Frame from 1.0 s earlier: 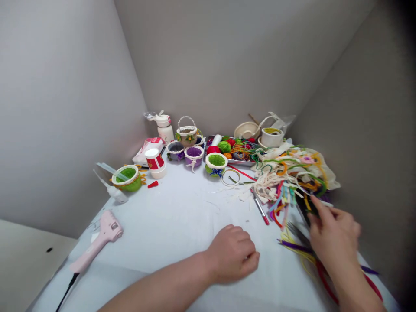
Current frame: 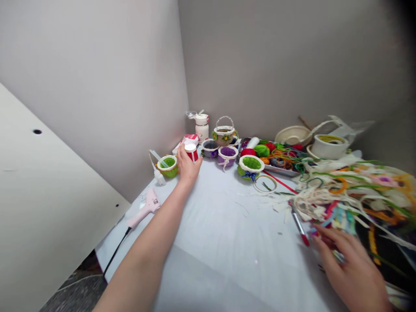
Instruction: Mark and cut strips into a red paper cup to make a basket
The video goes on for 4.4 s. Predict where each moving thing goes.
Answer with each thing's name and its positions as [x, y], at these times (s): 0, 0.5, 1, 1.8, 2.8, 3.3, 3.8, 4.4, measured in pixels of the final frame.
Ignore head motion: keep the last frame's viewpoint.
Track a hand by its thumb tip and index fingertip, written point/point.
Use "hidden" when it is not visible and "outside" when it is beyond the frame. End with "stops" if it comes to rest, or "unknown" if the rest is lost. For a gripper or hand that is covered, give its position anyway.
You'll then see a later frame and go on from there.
red paper cup: hidden hidden hidden hidden hidden [305, 232] [295, 230] [294, 232]
stack of red paper cups: [192, 153] [192, 152] [198, 151] [263, 216] [240, 182] [205, 156] stops
pink and white tissue pack: [187, 141] [187, 141] [187, 141] [187, 141] [187, 141] [187, 141] [191, 153] [199, 182]
left hand: [200, 158]/[185, 144] [196, 146]/[186, 137] [197, 144]/[189, 140] [246, 200]/[240, 198] [223, 175]/[220, 170] [206, 151]/[198, 140] unknown
right hand: [316, 239]/[313, 228] [312, 240]/[307, 229] [309, 240]/[305, 231] [280, 241]/[272, 231] unknown

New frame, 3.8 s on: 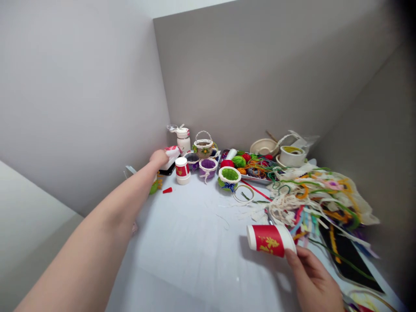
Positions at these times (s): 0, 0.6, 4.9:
pink and white tissue pack: [169, 174] [168, 203] [169, 227]

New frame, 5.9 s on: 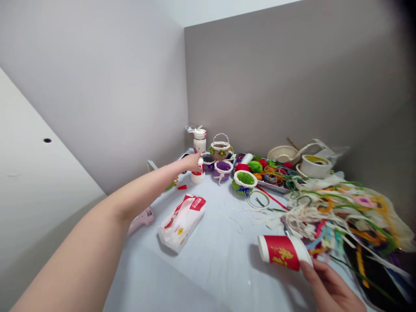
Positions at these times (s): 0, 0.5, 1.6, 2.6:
stack of red paper cups: [198, 171] [185, 153] [197, 169] [197, 169]
pink and white tissue pack: [182, 222] [182, 222] [181, 223] [173, 143]
left hand: [203, 172]/[202, 159] [189, 154]/[185, 142] [199, 204]/[184, 197] [172, 141]/[170, 145]

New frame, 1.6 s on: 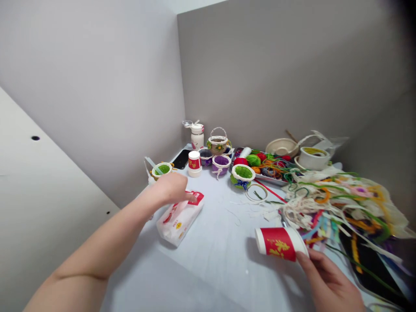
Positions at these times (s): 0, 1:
pink and white tissue pack: [180, 218] [169, 138]
left hand: [197, 198]/[182, 192] [167, 136]/[166, 140]

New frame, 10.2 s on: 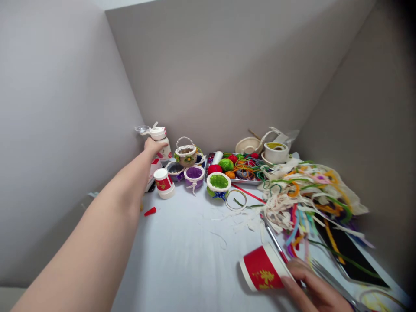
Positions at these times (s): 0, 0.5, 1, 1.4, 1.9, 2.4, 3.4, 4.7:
red paper cup: [264, 273] [264, 275] [263, 276] [264, 275] [245, 255] [232, 247] [235, 264] [241, 258]
red and silver pen: [275, 242] [275, 242] [275, 242] [275, 242] [275, 242] [275, 242] [278, 244] [321, 258]
left hand: [168, 145]/[159, 142] [170, 149]/[164, 149] [159, 138]/[151, 139] [270, 291]/[245, 224] [243, 255]/[239, 239] [222, 237]/[240, 242] [228, 244]/[241, 246] [249, 277]/[230, 236]

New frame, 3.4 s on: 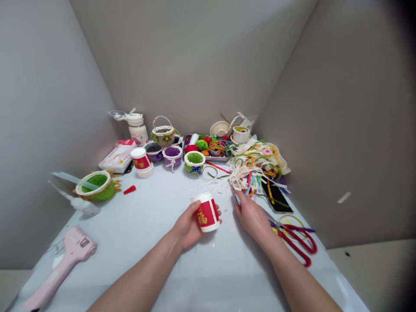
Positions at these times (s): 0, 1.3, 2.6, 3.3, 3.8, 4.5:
red paper cup: [207, 212] [212, 210] [210, 212] [231, 262] [226, 250] [226, 238]
red and silver pen: [237, 198] [259, 197] [253, 207] [248, 214] [247, 216] [244, 211]
left hand: [202, 200]/[211, 201] [217, 221]/[204, 197] [206, 206]/[214, 203] [218, 265]/[228, 259] [219, 224]/[227, 235] [219, 215]/[218, 220]
right hand: [241, 205]/[235, 194] [267, 192]/[259, 201] [239, 208]/[234, 206] [233, 215]/[231, 218] [236, 225]/[233, 222] [233, 215]/[232, 214]

